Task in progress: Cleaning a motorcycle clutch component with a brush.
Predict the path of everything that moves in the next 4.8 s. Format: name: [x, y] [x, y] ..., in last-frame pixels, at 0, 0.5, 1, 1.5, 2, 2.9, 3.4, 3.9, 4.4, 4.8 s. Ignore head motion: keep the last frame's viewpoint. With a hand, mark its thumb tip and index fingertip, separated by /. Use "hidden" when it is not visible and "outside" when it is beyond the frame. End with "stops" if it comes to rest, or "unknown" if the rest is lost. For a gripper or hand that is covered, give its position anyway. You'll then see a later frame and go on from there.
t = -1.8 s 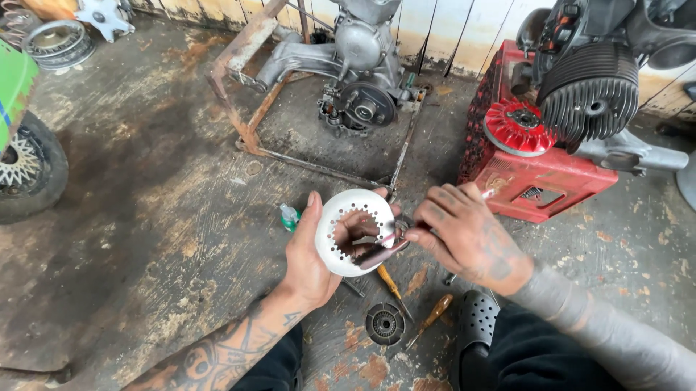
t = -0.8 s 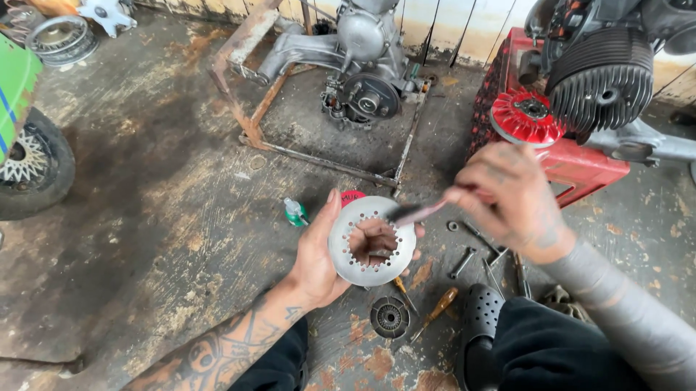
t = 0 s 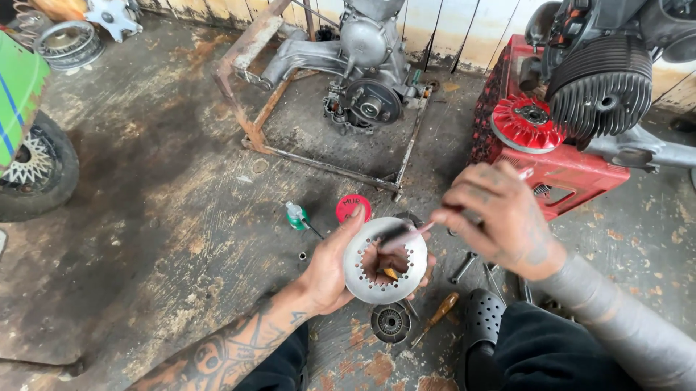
silver toothed clutch plate: [385, 261] [392, 268] [393, 270] [390, 269] [389, 266] [374, 244] [345, 218] [338, 213] [342, 215] [343, 218]
red toothbrush with dark bristles: [435, 223] [431, 229] [429, 221] [423, 231] [427, 228] [419, 216] [405, 228] [398, 237] [422, 202] [415, 225]
left hand: [357, 208]/[421, 232] [367, 213]/[428, 242] [370, 213]/[431, 246] [372, 217]/[422, 243] [371, 217]/[416, 240] [345, 202]/[395, 216] [301, 189]/[365, 171] [288, 193]/[352, 168] [289, 189]/[360, 173] [293, 189]/[363, 175]
right hand: [437, 217]/[449, 206] [427, 226]/[441, 211] [422, 224]/[435, 211] [411, 241]/[429, 222] [413, 237]/[432, 212] [404, 225]/[424, 208] [396, 228]/[412, 215] [392, 232]/[404, 221] [417, 199]/[432, 191] [413, 216]/[428, 205]

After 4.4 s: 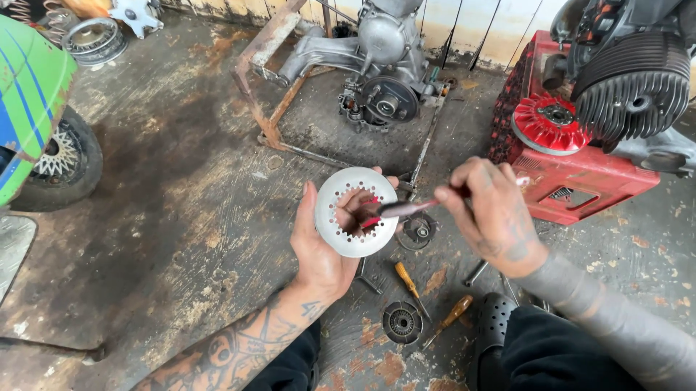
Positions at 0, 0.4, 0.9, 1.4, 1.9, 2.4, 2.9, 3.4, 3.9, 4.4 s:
silver toothed clutch plate: [357, 212] [357, 216] [362, 216] [360, 222] [365, 219] [365, 224] [370, 222] [374, 230] [376, 232] [386, 243]
red toothbrush with dark bristles: [437, 201] [430, 224] [440, 208] [440, 227] [453, 198] [430, 231] [458, 194] [446, 217] [458, 201] [467, 190]
left hand: [305, 185]/[375, 170] [308, 185]/[378, 173] [315, 186]/[386, 175] [312, 181]/[381, 175] [318, 176]/[389, 181] [320, 179]/[394, 181] [323, 181]/[392, 193] [329, 188]/[395, 208] [335, 187]/[397, 207] [353, 202]/[407, 214]
right hand: [432, 198]/[448, 190] [428, 215]/[444, 204] [431, 210]/[447, 195] [433, 220]/[450, 206] [443, 199]/[463, 185] [431, 218]/[446, 205] [449, 192]/[471, 181] [443, 205]/[465, 195] [455, 191]/[479, 181] [459, 186]/[485, 179]

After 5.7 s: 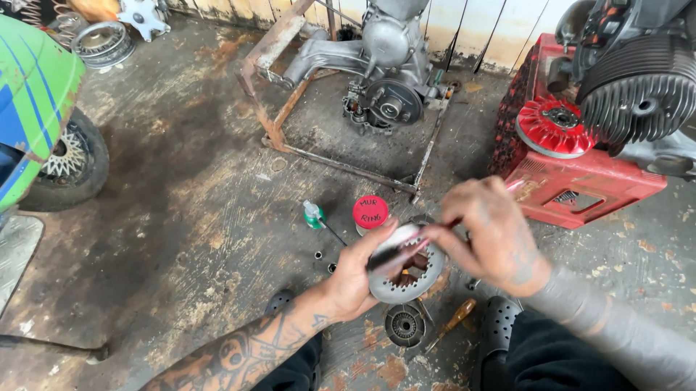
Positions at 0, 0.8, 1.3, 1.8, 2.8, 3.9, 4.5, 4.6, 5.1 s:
silver toothed clutch plate: [406, 265] [401, 256] [397, 245] [383, 233] [362, 212] [369, 223] stops
red toothbrush with dark bristles: [433, 237] [442, 207] [429, 231] [426, 237] [442, 208] [432, 237] [446, 214] [434, 232] [456, 209]
left hand: [393, 215]/[422, 245] [381, 208]/[427, 232] [374, 204]/[383, 248] [357, 199]/[399, 209] [306, 189]/[382, 170] [316, 183]/[377, 197] [317, 183]/[380, 197] [318, 187]/[380, 200] [318, 176]/[391, 180]
right hand: [429, 226]/[450, 214] [433, 211]/[456, 199] [416, 236]/[437, 222] [413, 242]/[431, 223] [438, 206]/[458, 195] [426, 227]/[443, 216] [444, 205]/[466, 194] [422, 227]/[442, 217] [446, 206]/[466, 195]

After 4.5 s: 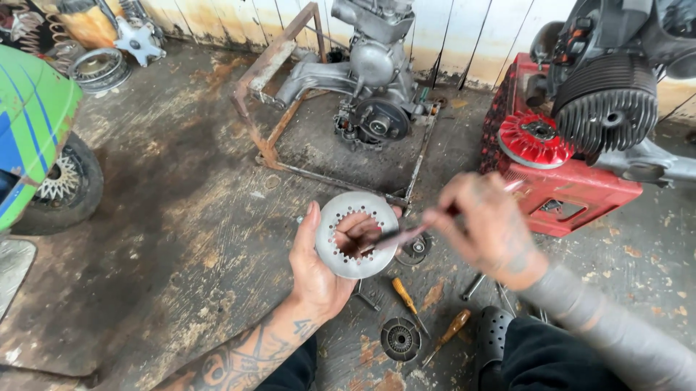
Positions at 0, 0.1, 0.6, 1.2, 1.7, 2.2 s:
red toothbrush with dark bristles: [428, 225] [418, 242] [437, 219] [427, 217] [416, 252] [439, 219]
left hand: [306, 199]/[366, 210] [307, 202]/[366, 214] [306, 191]/[375, 194] [301, 201]/[369, 181] [298, 198]/[375, 197] [291, 197]/[367, 178]
right hand: [426, 216]/[445, 205] [407, 238]/[425, 228] [428, 217]/[445, 206] [416, 221]/[430, 209] [412, 240]/[429, 228] [432, 217]/[449, 205]

